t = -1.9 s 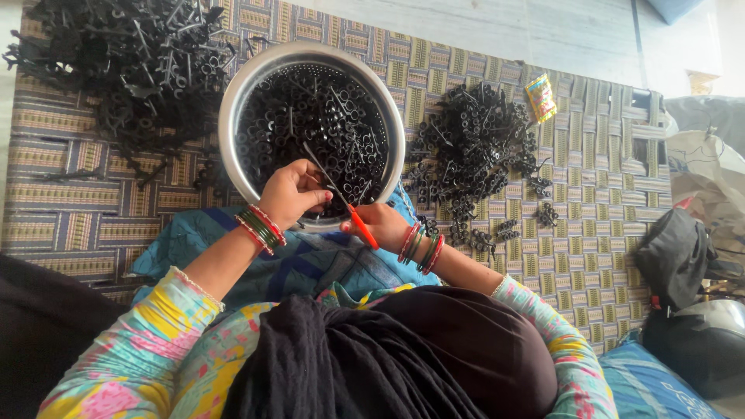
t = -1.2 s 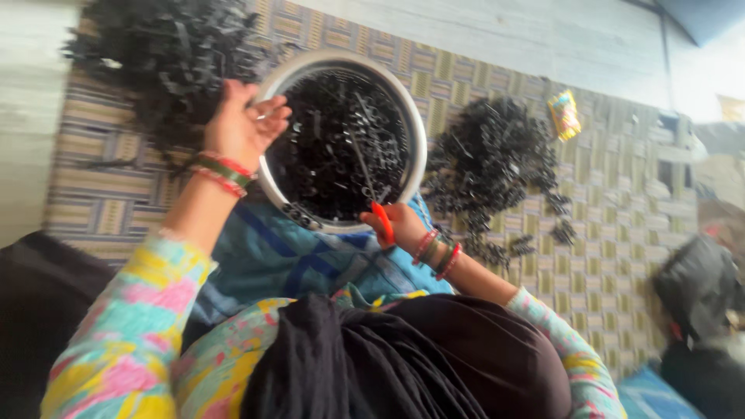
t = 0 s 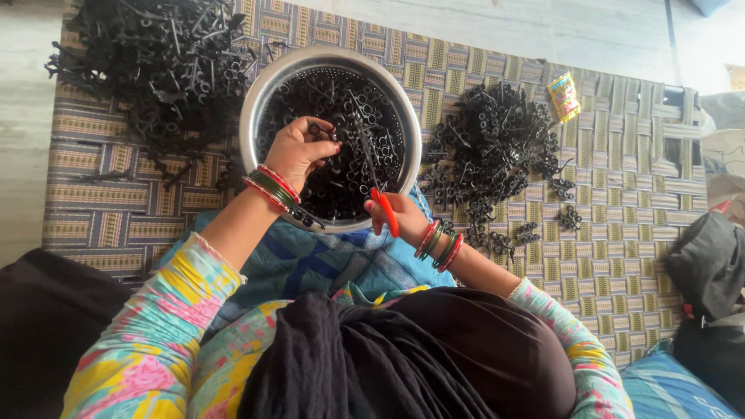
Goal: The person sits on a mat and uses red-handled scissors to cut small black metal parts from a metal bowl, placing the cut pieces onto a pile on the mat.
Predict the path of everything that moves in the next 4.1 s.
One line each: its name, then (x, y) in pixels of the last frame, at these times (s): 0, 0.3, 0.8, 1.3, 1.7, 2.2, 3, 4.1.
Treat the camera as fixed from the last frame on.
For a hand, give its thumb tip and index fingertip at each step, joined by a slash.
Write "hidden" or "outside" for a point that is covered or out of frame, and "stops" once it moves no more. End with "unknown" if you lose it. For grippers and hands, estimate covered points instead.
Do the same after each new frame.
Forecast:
red-handled scissors: (374, 186) (365, 196) (362, 198) (361, 198) (364, 198) (365, 194) (373, 184) (377, 170)
small black ring cluster: (325, 135) (328, 152) (324, 162) (327, 174) (328, 182) (331, 154) (342, 153) (344, 152)
left hand: (338, 141)/(333, 127) (344, 156)/(341, 146) (343, 176)/(335, 163) (345, 192)/(342, 177) (342, 196)/(345, 187) (337, 154)/(336, 147) (355, 156)/(347, 146) (356, 156)/(355, 155)
right hand: (366, 204)/(373, 219) (358, 219)/(378, 221) (356, 221)/(380, 226) (356, 223)/(380, 224) (358, 222)/(380, 229) (365, 215)/(374, 226) (372, 200)/(385, 212) (372, 192)/(389, 199)

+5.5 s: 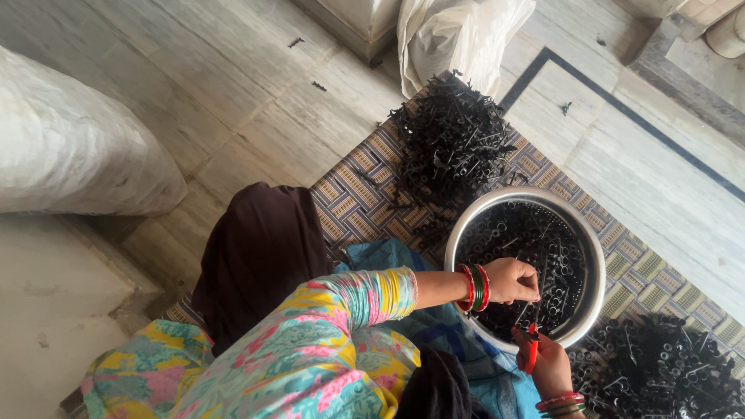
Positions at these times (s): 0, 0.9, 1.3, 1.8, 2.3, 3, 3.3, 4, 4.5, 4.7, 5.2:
red-handled scissors: (534, 321) (537, 321) (537, 320) (539, 318) (538, 317) (540, 318) (539, 321) (553, 330) (570, 337) (565, 328) (560, 319)
small black ring cluster: (531, 283) (533, 283) (534, 283) (518, 258) hidden hidden hidden hidden hidden hidden hidden
left hand: (547, 298)/(538, 298) (550, 298)/(540, 298) (550, 298)/(541, 298) (541, 244)/(532, 244) (520, 200)/(511, 201) (526, 214)/(524, 219) (529, 221)/(526, 228) (524, 238)/(521, 242) (524, 309)/(534, 310) (530, 299)/(533, 297) (548, 272)/(550, 264)
right hand: (515, 331)/(521, 360) (518, 331)/(517, 352) (519, 332)/(515, 347) (519, 327)/(523, 357) (518, 325)/(522, 355) (519, 327)/(523, 357) (520, 329)/(522, 358) (532, 346)/(539, 333) (578, 353)/(563, 330) (572, 341)/(565, 325) (531, 328)/(529, 330)

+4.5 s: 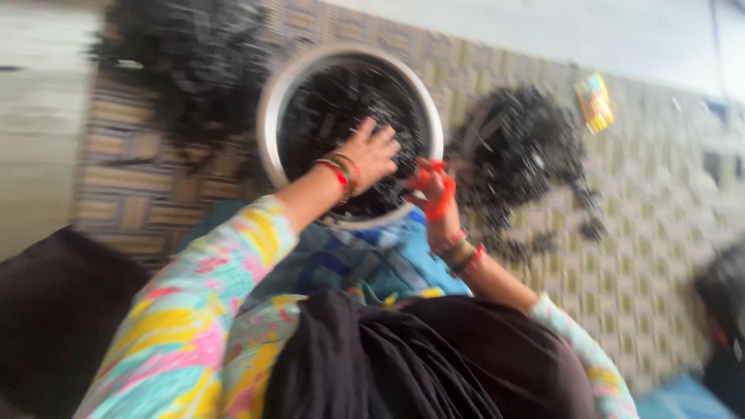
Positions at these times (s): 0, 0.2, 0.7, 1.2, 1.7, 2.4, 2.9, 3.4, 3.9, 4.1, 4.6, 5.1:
red-handled scissors: (428, 165) (423, 159) (418, 152) (404, 163) (404, 169) (379, 199) (380, 201) (392, 202) (404, 194) (396, 200) (382, 202) (391, 193)
small black ring cluster: hidden hidden (356, 116) (368, 125) (372, 137) (350, 169) (349, 177) (358, 160) (374, 159) (375, 173) (367, 180) hidden
left hand: (383, 168)/(392, 162) (381, 156)/(384, 152) (376, 124)/(374, 114) (387, 137)/(381, 123) (388, 156)/(381, 137) (367, 187)/(362, 174) (357, 193)/(364, 185) (360, 160)/(364, 150) (388, 166)/(381, 157) (383, 181)/(382, 169) (367, 188)/(365, 178) (271, 103)/(276, 85)
right hand: (438, 175)/(422, 162) (431, 168)/(423, 155) (402, 176)/(403, 177) (395, 183)/(403, 189) (395, 192)/(411, 197) (369, 225)/(391, 226) (370, 224)/(392, 233) (386, 222)/(398, 228) (398, 215)/(409, 224) (393, 216)/(401, 226) (373, 219)/(388, 233) (378, 209)/(389, 228)

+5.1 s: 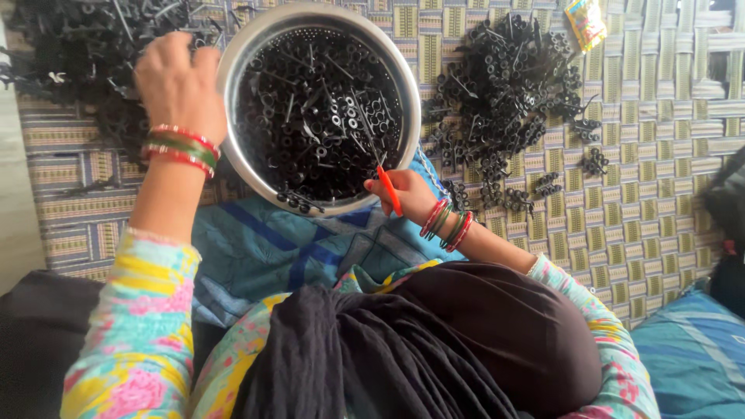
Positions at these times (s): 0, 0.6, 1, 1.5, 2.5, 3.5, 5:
red-handled scissors: (378, 164) (374, 158) (364, 163) (347, 160) (343, 163) (360, 169) (364, 173)
small black ring cluster: hidden hidden hidden (265, 67) (305, 131) (317, 151) (323, 142)
left hand: (227, 89)/(228, 68) (274, 74)/(273, 68) (245, 49)/(221, 10) (282, 69)/(262, 64) (321, 144)/(321, 130) (330, 162)/(330, 152) (318, 135)/(316, 129)
right hand: (368, 184)/(382, 201) (367, 181)/(373, 194) (359, 187)/(357, 193) (337, 186)/(347, 201) (343, 188)/(357, 186) (353, 193)/(373, 198) (361, 196)/(377, 201)

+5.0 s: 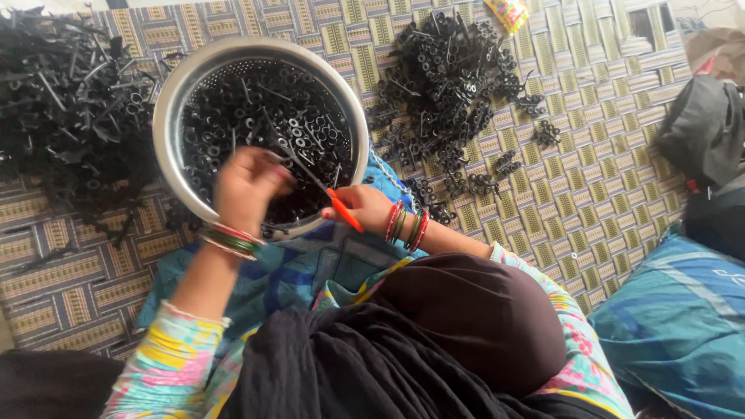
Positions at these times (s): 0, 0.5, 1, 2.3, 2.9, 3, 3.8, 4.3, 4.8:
red-handled scissors: (325, 189) (329, 179) (308, 171) (306, 192) (307, 189) (308, 192) (308, 195) (310, 191) (310, 189)
small black ring cluster: hidden hidden (257, 151) (257, 170) (271, 184) (270, 186) (268, 169) (277, 175) (277, 174)
left hand: (268, 161)/(265, 155) (264, 131)/(287, 114) (273, 159)/(265, 149) (278, 180)/(267, 167) (289, 196)/(284, 181) (288, 200)/(284, 185) (276, 172)/(272, 167) (288, 181)/(283, 171) (289, 184)/(284, 170)
right hand: (325, 211)/(344, 213) (326, 202)/(333, 209) (300, 203)/(303, 200) (309, 220)/(324, 207) (308, 221)/(327, 213) (308, 222)/(326, 214) (310, 223)/(323, 211) (310, 220)/(330, 219) (309, 221)/(330, 217)

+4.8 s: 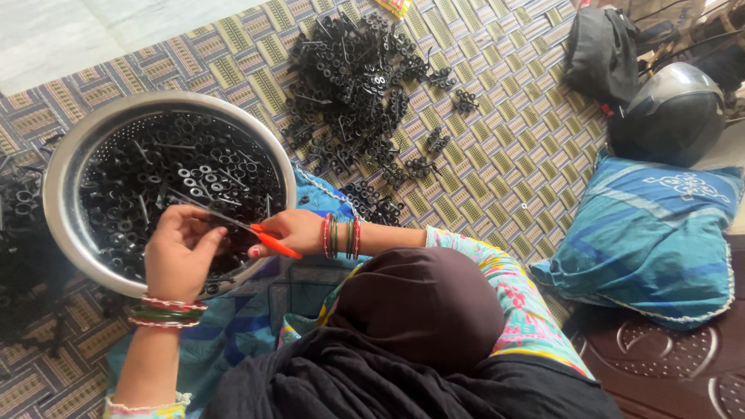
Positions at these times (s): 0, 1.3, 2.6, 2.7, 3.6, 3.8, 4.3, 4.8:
red-handled scissors: (247, 227) (280, 185) (245, 210) (244, 222) (245, 234) (244, 236) (251, 227) (254, 231)
small black ring cluster: hidden hidden (155, 203) (157, 214) (195, 235) (193, 238) (188, 246) (193, 225)
left hand: (220, 230)/(209, 218) (184, 162)/(171, 159) (162, 211)/(160, 200) (169, 220)/(163, 212) (219, 238)/(206, 228) (219, 241)/(205, 230) (213, 248)/(211, 238) (209, 223)/(201, 222)
right hand: (254, 259)/(277, 247) (266, 225)/(254, 198) (252, 239)/(262, 235) (254, 245)/(261, 233) (257, 261)/(271, 244) (257, 262)/(278, 246) (259, 254)/(279, 248) (266, 258)/(276, 240)

